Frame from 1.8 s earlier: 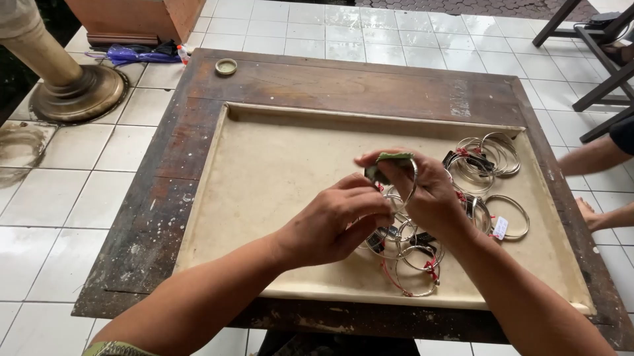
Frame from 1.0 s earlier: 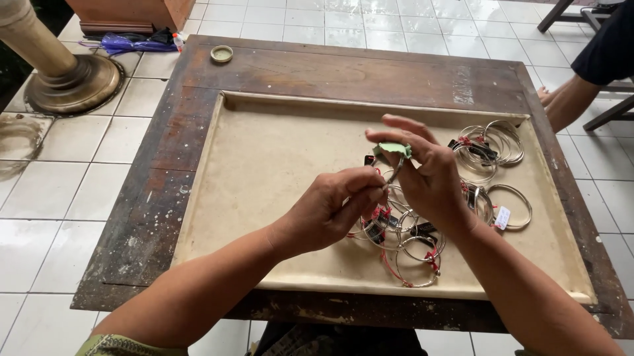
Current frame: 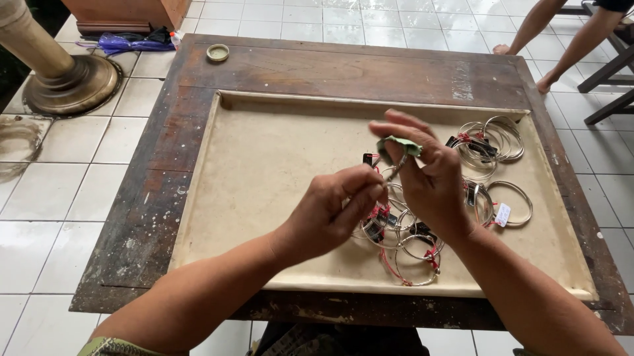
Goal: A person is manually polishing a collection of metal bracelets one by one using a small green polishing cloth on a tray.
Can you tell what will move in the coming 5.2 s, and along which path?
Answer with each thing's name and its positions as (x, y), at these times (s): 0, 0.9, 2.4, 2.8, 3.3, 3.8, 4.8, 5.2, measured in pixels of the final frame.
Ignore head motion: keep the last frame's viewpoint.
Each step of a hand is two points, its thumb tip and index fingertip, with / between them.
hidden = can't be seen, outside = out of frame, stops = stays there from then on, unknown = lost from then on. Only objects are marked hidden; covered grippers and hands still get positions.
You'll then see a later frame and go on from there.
green polishing cloth: (398, 147) (373, 178) (355, 176) (355, 178) (353, 182) stops
silver bracelet with red string and black tag: (392, 168) hidden (330, 152) (338, 151) (333, 150) (332, 148) (338, 153) (341, 159)
left hand: (381, 192)/(389, 200) (372, 188)/(374, 203) (333, 138)/(334, 124) (342, 140)/(344, 127) (332, 138)/(338, 119) (333, 140)/(336, 117) (322, 128)/(343, 115) (329, 128)/(348, 122)
right hand: (387, 143)/(372, 129) (381, 170)/(362, 146) (365, 183)/(347, 174) (354, 181)/(341, 174) (356, 183)/(345, 180) (352, 180)/(343, 174) (348, 183)/(340, 180) (351, 182)/(347, 179)

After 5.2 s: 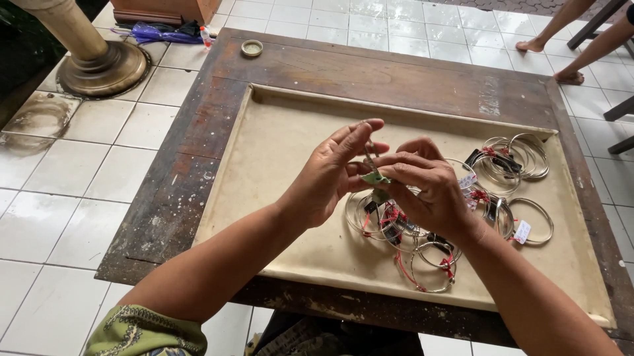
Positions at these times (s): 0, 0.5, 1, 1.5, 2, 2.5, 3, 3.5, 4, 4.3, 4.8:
green polishing cloth: (376, 184) (378, 181) (381, 183) (415, 152) (415, 157) (419, 159) (416, 162) (411, 163) (394, 162) (417, 161) (421, 160)
silver bracelet with red string and black tag: (369, 158) (364, 147) (369, 152) (408, 156) (411, 161) (427, 159) (414, 160) (412, 161) (396, 170) (411, 160) (418, 157)
left hand: (362, 126)/(379, 123) (364, 130)/(373, 119) (380, 149)/(384, 128) (395, 166)/(404, 184) (402, 174)/(408, 192) (405, 179)/(414, 192) (406, 182)/(409, 197) (404, 176)/(408, 195) (393, 170)/(401, 188) (397, 175)/(402, 196) (401, 174)/(408, 193)
right hand: (378, 181)/(373, 178) (375, 174)/(371, 172) (368, 181)/(366, 181) (421, 133)/(414, 126) (423, 141)/(417, 133) (412, 144)/(415, 140) (409, 149)/(414, 139) (405, 148)/(408, 143) (407, 163)/(390, 161) (420, 149)/(418, 137) (418, 143)/(419, 138)

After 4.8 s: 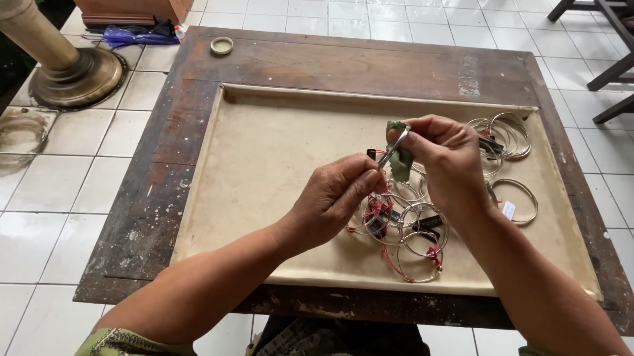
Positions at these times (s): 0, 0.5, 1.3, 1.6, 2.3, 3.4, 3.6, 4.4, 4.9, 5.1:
green polishing cloth: (398, 150) (395, 154) (382, 148) (394, 153) (394, 158) (394, 156) (374, 144) (385, 162) (394, 152) (376, 146)
silver bracelet with red string and black tag: (393, 148) (387, 153) (378, 157) (386, 150) (387, 148) (384, 147) (374, 159) (396, 164) (384, 153) (372, 160)
left hand: (376, 168)/(385, 187) (371, 170)/(378, 191) (368, 166)/(379, 184) (371, 168)/(379, 186) (369, 167)/(380, 185) (366, 163)/(374, 183) (368, 166)/(375, 186) (380, 190)/(384, 200) (371, 171)/(377, 191) (370, 168)/(377, 188)
right hand: (394, 133)/(395, 128) (392, 144)/(391, 133) (394, 133)/(380, 137) (392, 147)/(390, 133) (384, 140)/(387, 138) (398, 129)/(390, 126) (385, 146)/(373, 147) (380, 148)/(378, 142) (400, 133)/(389, 136) (387, 157)/(373, 152)

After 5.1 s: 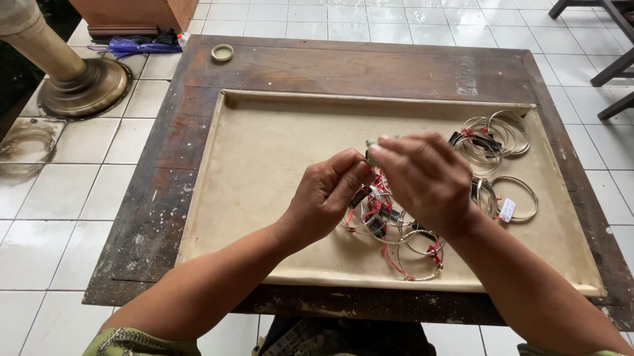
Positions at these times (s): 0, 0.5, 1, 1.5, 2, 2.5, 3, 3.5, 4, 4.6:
green polishing cloth: (372, 144) (373, 185) (385, 162) (372, 174) (362, 166) (369, 159) (387, 156) (364, 165) (540, 118) (535, 141)
silver bracelet with red string and black tag: (369, 158) (350, 144) (341, 146) (355, 148) (374, 164) (379, 166) (374, 169) (363, 172) (386, 183) (387, 178)
left hand: (367, 167)/(375, 186) (322, 121)/(347, 107) (326, 137)/(340, 97) (366, 170)/(364, 115) (383, 194)/(380, 136) (382, 198)/(386, 139) (377, 199)/(373, 138) (380, 205)/(375, 129) (382, 210)/(405, 161) (382, 226)/(412, 189)
right hand: (384, 155)/(370, 151) (363, 174)/(366, 162) (387, 158)/(382, 147) (368, 167)/(366, 149) (378, 148)/(387, 148) (386, 142)/(396, 151) (398, 160)/(393, 147) (373, 173)/(352, 165) (539, 108)/(530, 104) (528, 143)/(521, 139)

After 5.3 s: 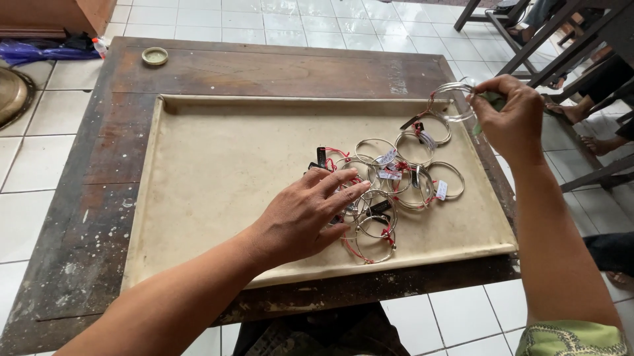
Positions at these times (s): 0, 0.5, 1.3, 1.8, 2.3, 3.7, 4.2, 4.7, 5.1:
green polishing cloth: (485, 107) (424, 146) (391, 154) (390, 161) (396, 162) (385, 126) (367, 145) (372, 150) (371, 152)
bunch of silver bangles: (452, 102) (385, 150) (365, 153) (360, 158) (364, 159) (354, 152) (368, 169) (373, 169) (372, 172)
left hand: (351, 228)/(368, 187) (383, 215)/(358, 117) (360, 175)/(360, 169) (354, 174)/(360, 167) (350, 174)/(364, 172) (354, 172)/(358, 175) (363, 186)/(367, 190) (363, 182)/(370, 191) (359, 178)/(365, 188)
right hand: (469, 96)/(473, 95) (405, 143)/(402, 138) (376, 159)/(377, 147) (378, 163)/(374, 148) (389, 160)/(375, 146) (398, 120)/(369, 112) (371, 133)/(375, 166) (375, 127)/(356, 166) (377, 134)/(361, 170)

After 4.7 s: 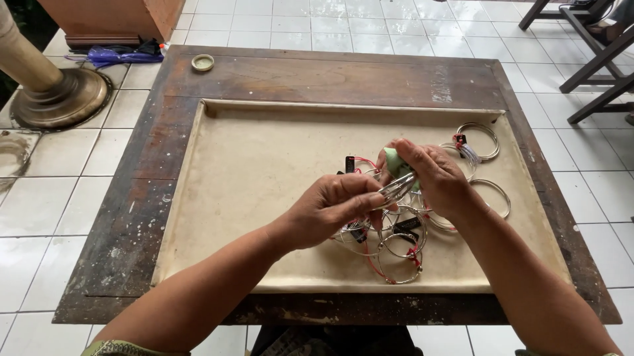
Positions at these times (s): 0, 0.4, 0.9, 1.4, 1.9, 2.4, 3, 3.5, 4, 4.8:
green polishing cloth: (398, 165) (397, 167) (397, 161) (378, 166) (380, 172) (397, 159) (414, 136) (380, 167) (365, 181) (353, 188)
bunch of silver bangles: (396, 187) (395, 190) (394, 184) (379, 192) (382, 193) (385, 178) (371, 163) (362, 158) (342, 161) (342, 149)
left hand: (383, 200)/(391, 210) (379, 196)/(385, 207) (378, 191)/(381, 202) (380, 196)/(390, 202) (384, 199)/(391, 208) (370, 178)/(383, 185) (371, 182)/(374, 176) (354, 167)/(366, 163) (344, 150)/(353, 159) (338, 147)/(344, 156)
right hand: (403, 141)/(380, 181) (403, 150)/(384, 186) (410, 139)/(380, 174) (378, 173)/(387, 192) (383, 171)/(384, 196) (417, 133)/(385, 160) (426, 131)/(421, 123) (380, 182)/(380, 176) (369, 197)/(376, 180) (359, 185)/(358, 186)

